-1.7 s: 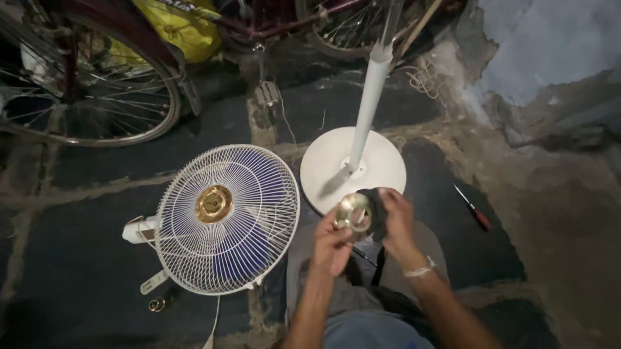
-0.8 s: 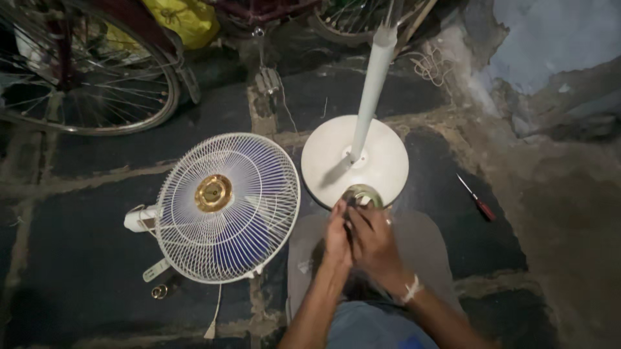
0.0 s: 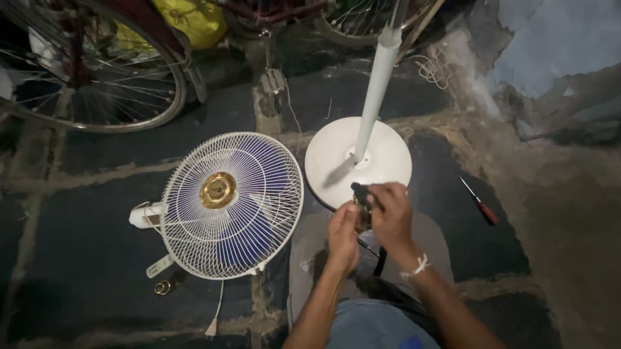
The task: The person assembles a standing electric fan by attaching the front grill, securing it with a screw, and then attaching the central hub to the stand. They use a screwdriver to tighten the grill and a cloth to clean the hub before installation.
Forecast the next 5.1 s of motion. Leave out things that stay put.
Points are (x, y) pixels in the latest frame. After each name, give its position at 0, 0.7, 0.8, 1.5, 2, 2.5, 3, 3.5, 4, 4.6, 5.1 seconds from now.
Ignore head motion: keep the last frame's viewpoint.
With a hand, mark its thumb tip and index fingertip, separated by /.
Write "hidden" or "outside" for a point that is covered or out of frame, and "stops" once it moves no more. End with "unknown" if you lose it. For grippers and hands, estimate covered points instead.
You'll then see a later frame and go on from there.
gold ring-shaped cover: (362, 211) (348, 206) (351, 209) (363, 210) (357, 213) (347, 214) (351, 207) (356, 213) (345, 214) (345, 215) (350, 211)
black cloth: (362, 196) (410, 219) (404, 218) (395, 226) (366, 235) (383, 214) (343, 224) (357, 246) (392, 231) (461, 191) (451, 249)
left hand: (349, 208)/(360, 202) (321, 202)/(337, 194) (324, 203)/(341, 196) (340, 200)/(353, 193) (350, 207)/(359, 189) (320, 200)/(352, 189) (331, 204)/(357, 198) (346, 211)/(357, 198) (315, 200)/(352, 186) (318, 200)/(346, 189) (334, 194)/(346, 184)
right hand: (373, 199)/(371, 189) (422, 220)/(410, 210) (417, 214)/(410, 204) (390, 224)/(391, 214) (361, 246)/(362, 231) (381, 221)/(385, 207) (348, 231)/(339, 216) (355, 240)/(352, 232) (404, 220)/(383, 208) (459, 191)/(463, 185) (444, 238)/(449, 241)

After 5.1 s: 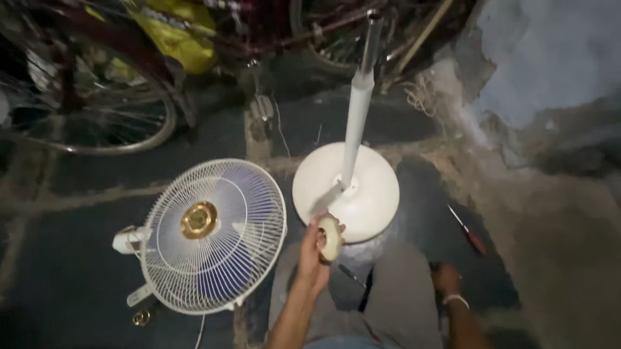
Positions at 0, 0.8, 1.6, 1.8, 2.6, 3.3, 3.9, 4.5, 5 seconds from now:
gold ring-shaped cover: (329, 238) (364, 135) (356, 24) (353, 25) (346, 52) (350, 68) (350, 71) (348, 71) (349, 66)
black cloth: (434, 271) hidden hidden hidden hidden (418, 247) (418, 247) hidden hidden
left hand: (312, 220)/(326, 209) (341, 134)/(340, 120) (336, 39)/(334, 27) (332, 40)/(331, 31) (330, 65)/(330, 58) (333, 87)/(330, 77) (333, 88)/(330, 79) (359, 135)/(345, 117) (358, 140)/(346, 128)
right hand: (428, 259)/(434, 262) (384, 151)/(390, 132) (381, 57)/(388, 21) (379, 58)/(383, 25) (371, 77)/(373, 50) (373, 92)/(378, 62) stops

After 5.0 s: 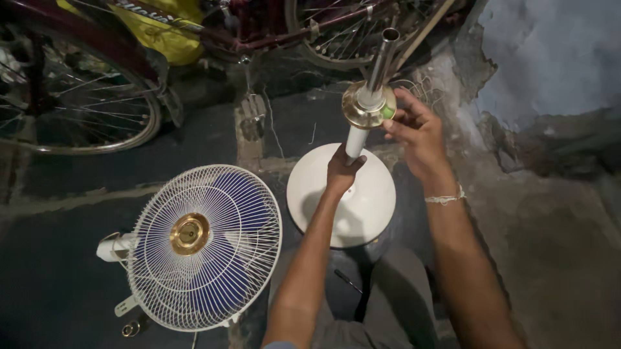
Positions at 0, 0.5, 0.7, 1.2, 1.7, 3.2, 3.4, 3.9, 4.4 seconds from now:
gold ring-shaped cover: (369, 104) (368, 103) (368, 103) (368, 103) (368, 103) (368, 103) (368, 103) (454, 88) (452, 86)
white fan stand with round base: (345, 179) (348, 181) (348, 181) (346, 179) (346, 178) (387, 268) (387, 272) (380, 265) (378, 262)
left hand: (365, 159)/(353, 145) (336, 234)/(338, 233) (336, 264)/(339, 264) (332, 252)/(334, 250) (346, 271)/(345, 271) (388, 219)/(402, 220) (389, 223)/(404, 226) (378, 220)/(391, 222) (378, 214)/(389, 219)
right hand: (387, 122)/(393, 91) (399, 172)/(402, 160) (395, 203)/(401, 191) (339, 169)/(349, 153) (343, 153)/(349, 152) (443, 236)/(441, 207) outside/(609, 126) (537, 177)/(485, 63) (518, 145)/(480, 64)

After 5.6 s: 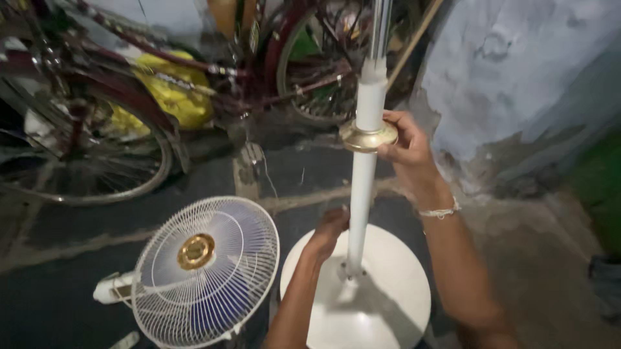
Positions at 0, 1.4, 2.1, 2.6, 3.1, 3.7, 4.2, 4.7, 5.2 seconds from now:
gold ring-shaped cover: (369, 134) (351, 228) (351, 268) (351, 268) (355, 271) (356, 274) (333, 223) stops
white fan stand with round base: (356, 250) (349, 254) (352, 250) (353, 253) (357, 254) (356, 252) (351, 251) (342, 219) (331, 196)
left hand: (349, 209)/(362, 215) (333, 208)/(345, 203) (350, 252)/(348, 225) (339, 251)/(349, 234) (353, 267)/(346, 243) (358, 263)/(339, 234) (358, 223)/(349, 208) (348, 192)/(340, 178) (337, 180)/(333, 168)
right hand: (381, 149)/(378, 117) (351, 174)/(349, 163) (407, 201)/(405, 201) (406, 268)/(406, 272) (408, 270)/(410, 270) (405, 269)/(408, 270) (402, 269)/(405, 271) (390, 237)/(392, 239) (376, 219)/(382, 221)

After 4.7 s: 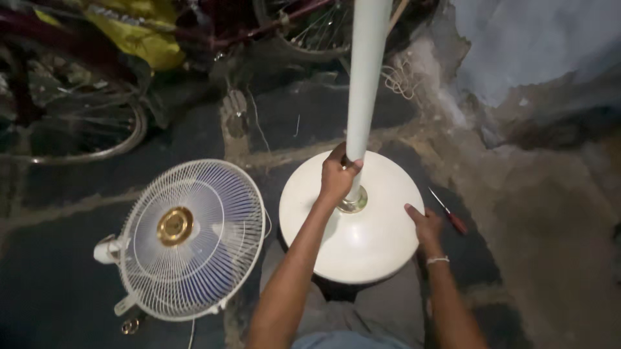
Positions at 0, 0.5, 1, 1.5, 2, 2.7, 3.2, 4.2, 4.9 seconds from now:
white fan stand with round base: (354, 181) (345, 149) (340, 151) (342, 153) (342, 155) (343, 157) (336, 172) stops
small gold locking collar: (130, 327) (130, 327) (130, 327) (130, 327) (130, 327) (130, 327) (130, 327) (130, 327) (139, 336)
left hand: (361, 162)/(353, 143) (349, 141)/(346, 126) (344, 146)/(341, 135) (344, 151)/(347, 139) (345, 153)/(349, 140) (345, 159)/(346, 142) (337, 201)/(336, 203) outside (129, 331)/(117, 337)
right hand: (407, 206)/(409, 206) (392, 181)/(400, 182) (384, 185)/(395, 189) (385, 185)/(392, 190) (381, 187)/(391, 199) (378, 190)/(386, 199) (357, 205)/(361, 204) (314, 275)/(315, 271) (327, 269)/(335, 268)

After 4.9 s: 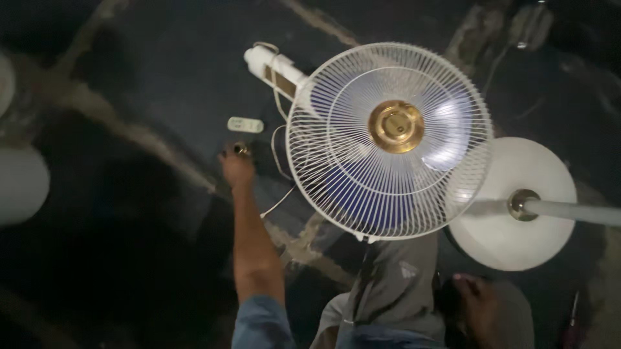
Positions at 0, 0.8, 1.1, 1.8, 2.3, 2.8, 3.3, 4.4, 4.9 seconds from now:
small gold locking collar: (241, 149) (317, 196) (496, 290) outside outside outside outside outside outside
left hand: (246, 146)/(235, 140) (324, 225)/(308, 210) (541, 340)/(550, 312) outside (583, 342)/(585, 329) (582, 338)/(582, 324) (578, 335)/(577, 322) (584, 331)/(586, 315) outside
right hand: (455, 276)/(458, 279) (481, 285)/(486, 278) (526, 344)/(572, 322) outside unknown

